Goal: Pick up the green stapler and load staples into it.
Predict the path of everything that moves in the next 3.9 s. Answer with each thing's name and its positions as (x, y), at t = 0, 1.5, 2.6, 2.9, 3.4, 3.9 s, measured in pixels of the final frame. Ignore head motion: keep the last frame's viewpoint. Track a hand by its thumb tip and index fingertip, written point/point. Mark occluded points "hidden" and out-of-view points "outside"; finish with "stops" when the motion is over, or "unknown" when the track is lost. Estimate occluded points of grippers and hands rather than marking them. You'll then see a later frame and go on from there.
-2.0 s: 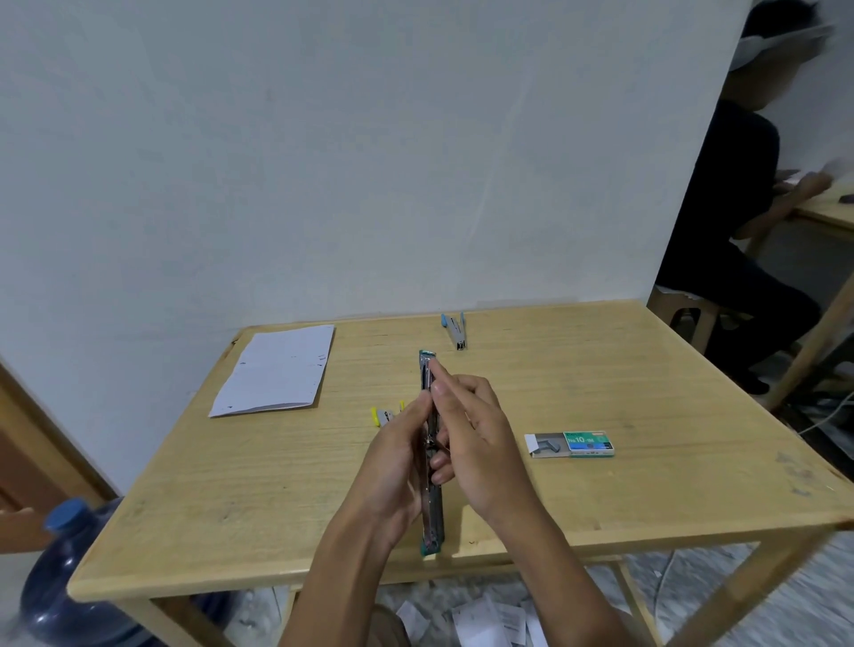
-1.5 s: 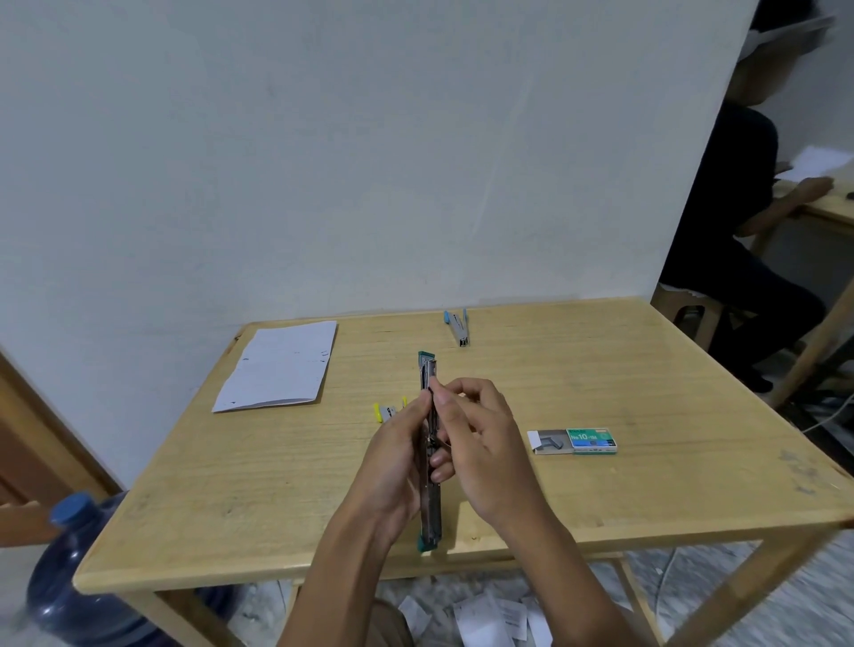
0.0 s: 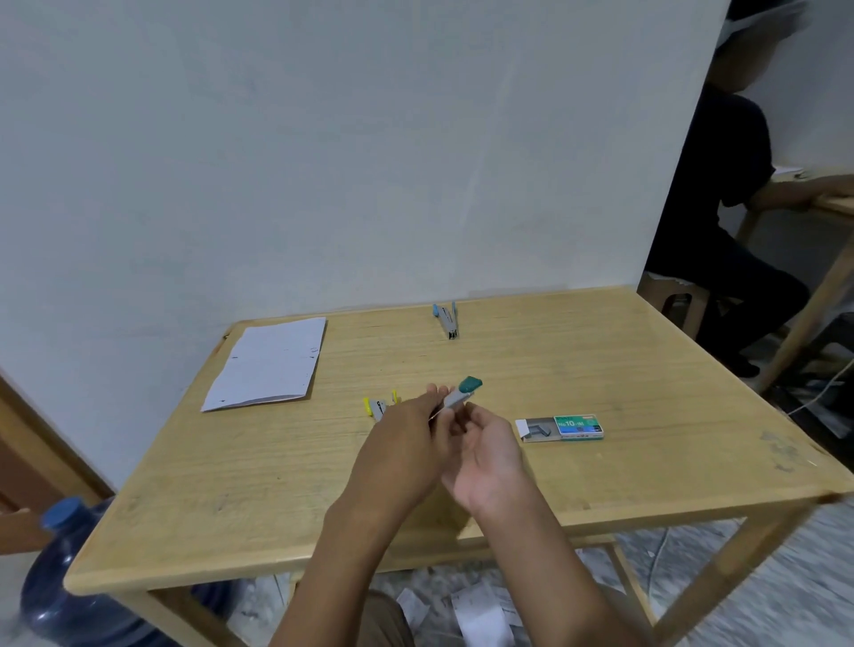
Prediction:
green stapler: (448, 403) (438, 463) stops
small strip of staples: hidden hidden (493, 409) (441, 420) hidden hidden
left hand: (443, 402)/(457, 393) (442, 417)/(467, 415) (446, 420)/(471, 419) (446, 421)/(457, 427) (442, 420)/(453, 428) (442, 423)/(453, 440)
right hand: (458, 405)/(432, 391) (520, 389)/(530, 377) (490, 400)/(489, 406) (444, 409)/(440, 415) (440, 416)/(434, 410) (449, 422)/(440, 422)

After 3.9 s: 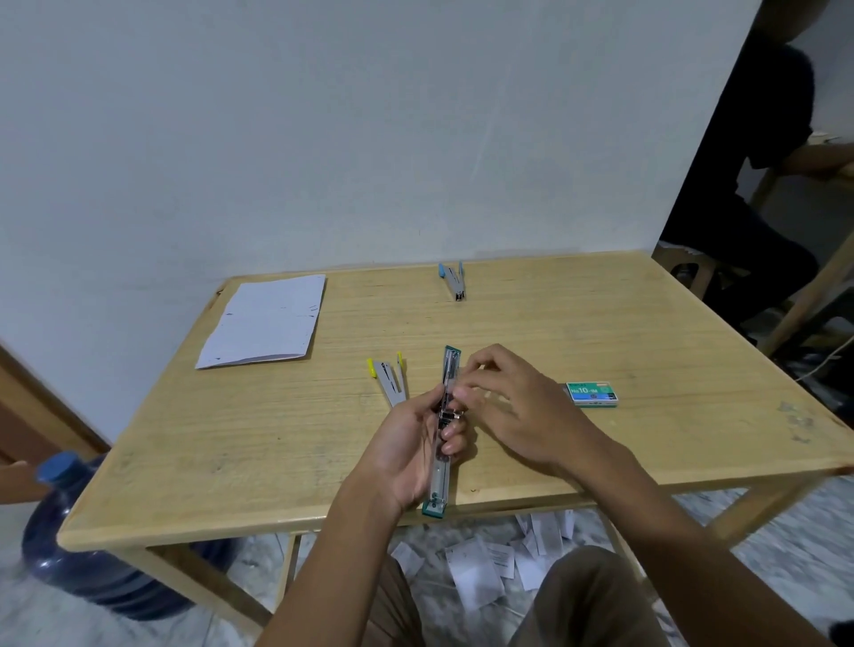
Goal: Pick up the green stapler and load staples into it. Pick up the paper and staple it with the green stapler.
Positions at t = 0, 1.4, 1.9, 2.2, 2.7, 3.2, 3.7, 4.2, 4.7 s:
green stapler: (443, 431) (445, 429) (445, 429) (443, 426) (471, 387) (470, 376) (481, 337) (428, 285) (451, 283)
white paper: (266, 320) (266, 320) (266, 320) (266, 320) (266, 320) (266, 320) (266, 320) (275, 318) (292, 300)
left hand: (450, 386)/(463, 404) (452, 385)/(475, 397) (446, 383)/(473, 377) (433, 383)/(455, 385) (469, 389)/(492, 389) (467, 383)/(498, 383) (414, 365)/(436, 372) (279, 336)/(217, 333) (258, 290)/(263, 287)
right hand: (461, 386)/(448, 385) (457, 381)/(456, 376) (438, 424)/(436, 413) (449, 514)/(433, 450) (475, 343)/(474, 332) (479, 329)/(452, 356) (476, 289)/(454, 318) (415, 244)/(403, 275) (417, 264)/(419, 297)

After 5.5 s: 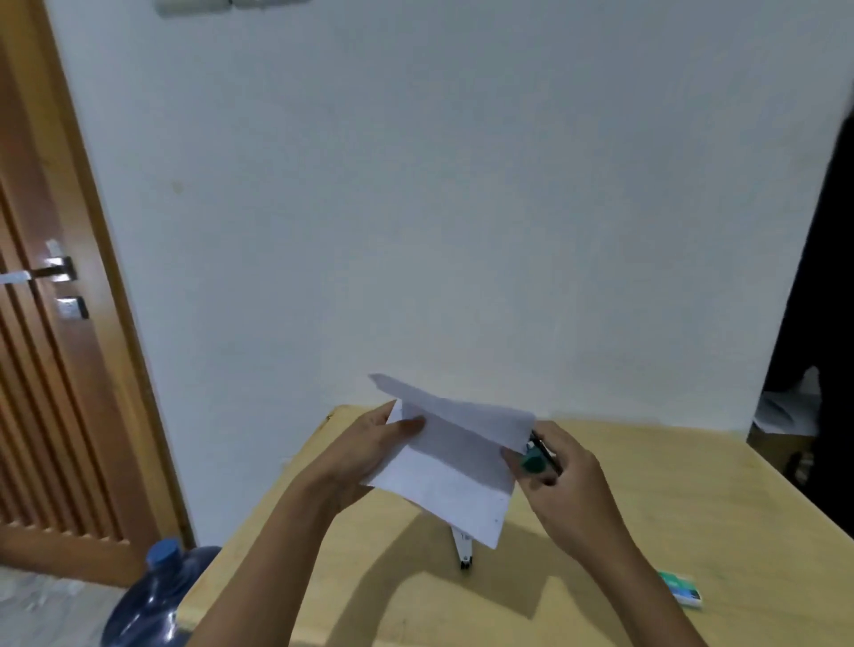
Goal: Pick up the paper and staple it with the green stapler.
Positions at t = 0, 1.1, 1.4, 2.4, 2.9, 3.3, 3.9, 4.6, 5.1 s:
green stapler: (540, 458) (550, 457) (559, 454) (532, 492) (539, 506) (504, 528) (517, 525) (530, 520) (524, 508)
white paper: (447, 460) (465, 457) (471, 441) (485, 430) (461, 426) (462, 425) (475, 429) (485, 435) (488, 439)
left hand: (427, 418)/(438, 417) (429, 423)/(441, 426) (439, 438)/(450, 434) (460, 462)/(474, 468) (456, 477)/(460, 484) (469, 478)/(473, 492) (474, 482)/(476, 501) (485, 489)/(487, 499) (489, 490)/(491, 499)
right hand: (509, 457)/(500, 438) (512, 450)/(547, 483) (519, 447)/(560, 479) (489, 480)/(504, 507) (508, 481)/(511, 511) (505, 494)/(488, 522) (520, 480)/(493, 512) (524, 467)/(502, 477) (518, 469)/(504, 479)

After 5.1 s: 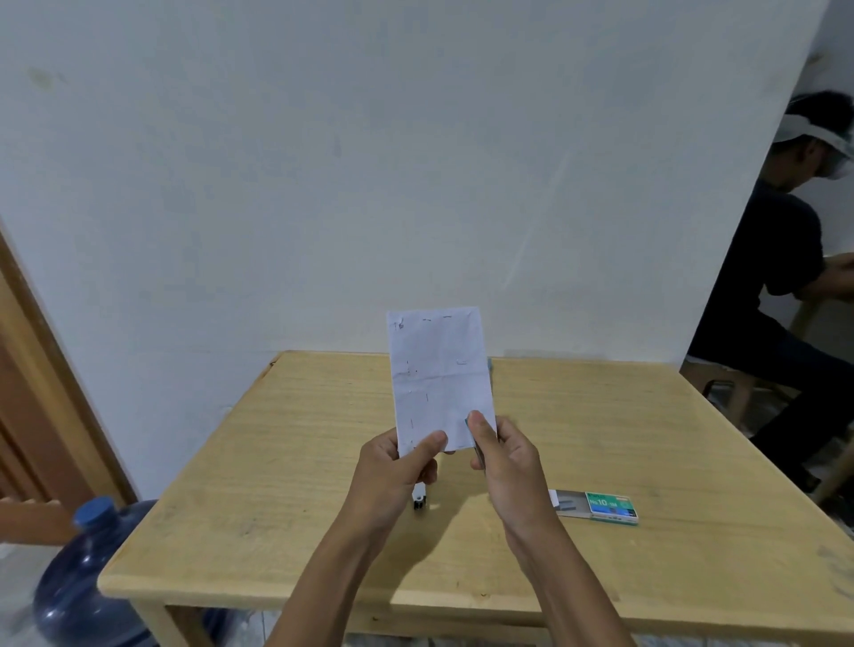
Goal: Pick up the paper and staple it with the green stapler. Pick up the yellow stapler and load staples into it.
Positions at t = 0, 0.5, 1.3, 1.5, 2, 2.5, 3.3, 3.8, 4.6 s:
green stapler: (478, 447) (484, 419) (444, 419) (427, 395) (427, 380) (427, 371) stops
white paper: (442, 380) (419, 390) (331, 398) (318, 396) stops
yellow stapler: (419, 492) (419, 492) (419, 492) (419, 492) (419, 492) (419, 492) (453, 462) (506, 475) (505, 492)
left hand: (442, 432)/(445, 440) (407, 437)/(410, 445) (345, 424)/(328, 436) (345, 423)/(318, 432) (339, 424)/(336, 432) (340, 426)/(335, 430) (455, 446)/(458, 450) (504, 436)/(512, 443) (506, 445)/(509, 466)
right hand: (473, 409)/(458, 420) (447, 420)/(461, 434) (450, 423)/(456, 406) (439, 405)/(448, 367) (441, 397)/(437, 401) (428, 406)/(447, 421) (460, 442)/(460, 444) (515, 439)/(501, 443) (507, 456)/(497, 463)

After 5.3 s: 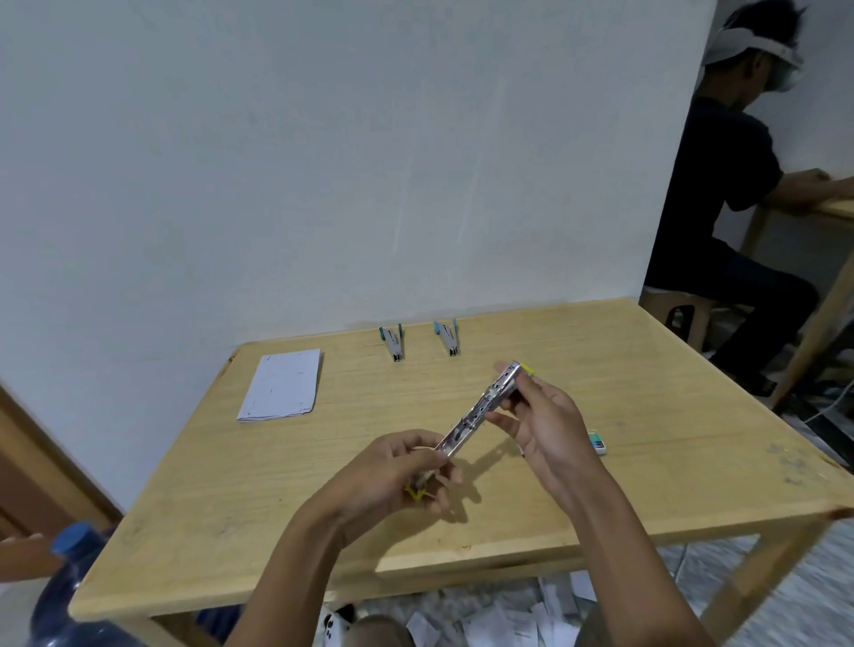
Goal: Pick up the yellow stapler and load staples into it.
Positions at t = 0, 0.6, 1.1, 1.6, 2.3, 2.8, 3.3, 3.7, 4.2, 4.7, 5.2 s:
yellow stapler: (466, 428) (433, 466) (429, 465) (419, 461) (419, 459) (424, 461) (424, 462) (408, 449) (427, 425) (429, 417) (391, 432)
left hand: (451, 456)/(456, 457) (443, 411)/(467, 431) (430, 404)/(446, 436) (411, 407)/(439, 429) (416, 399)/(450, 422) (425, 398)/(447, 418) (425, 403)/(444, 426) (417, 400)/(425, 431) (440, 415)/(436, 408) (447, 413)/(436, 405) (411, 382)/(418, 409)
right hand: (512, 370)/(490, 368) (445, 397)/(439, 374) (438, 405)/(434, 396) (430, 428)/(432, 429) (427, 413)/(420, 383) (422, 396)/(418, 371) (426, 406)/(413, 435) (472, 403)/(440, 403) (450, 418)/(433, 407) (458, 424)/(444, 400) (466, 406)/(447, 389)

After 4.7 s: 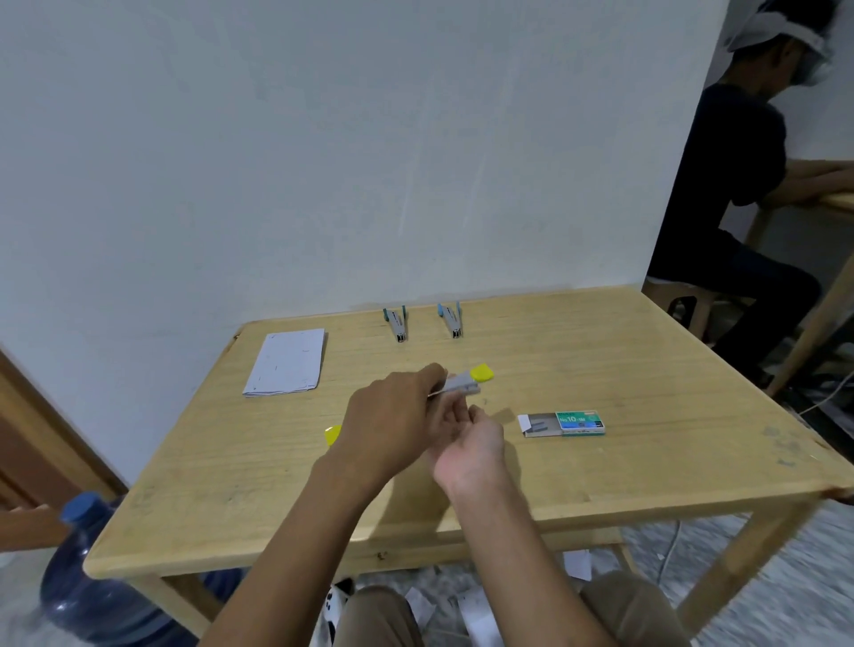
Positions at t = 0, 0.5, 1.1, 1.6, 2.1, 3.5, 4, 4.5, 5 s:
yellow stapler: (434, 394) (396, 407) (420, 431) stops
left hand: (452, 390)/(441, 382) (417, 358)/(424, 385) (422, 387)/(428, 404) (427, 387)/(434, 400) (426, 387)/(437, 401) (429, 385)/(435, 403) stops
right hand: (461, 402)/(448, 378) (470, 384)/(452, 367) (472, 378)/(459, 391) (529, 378)/(521, 385) (535, 424)/(539, 432) (431, 383)/(424, 380) (424, 384)/(422, 380) (423, 378)/(426, 383) (421, 396)/(422, 412)

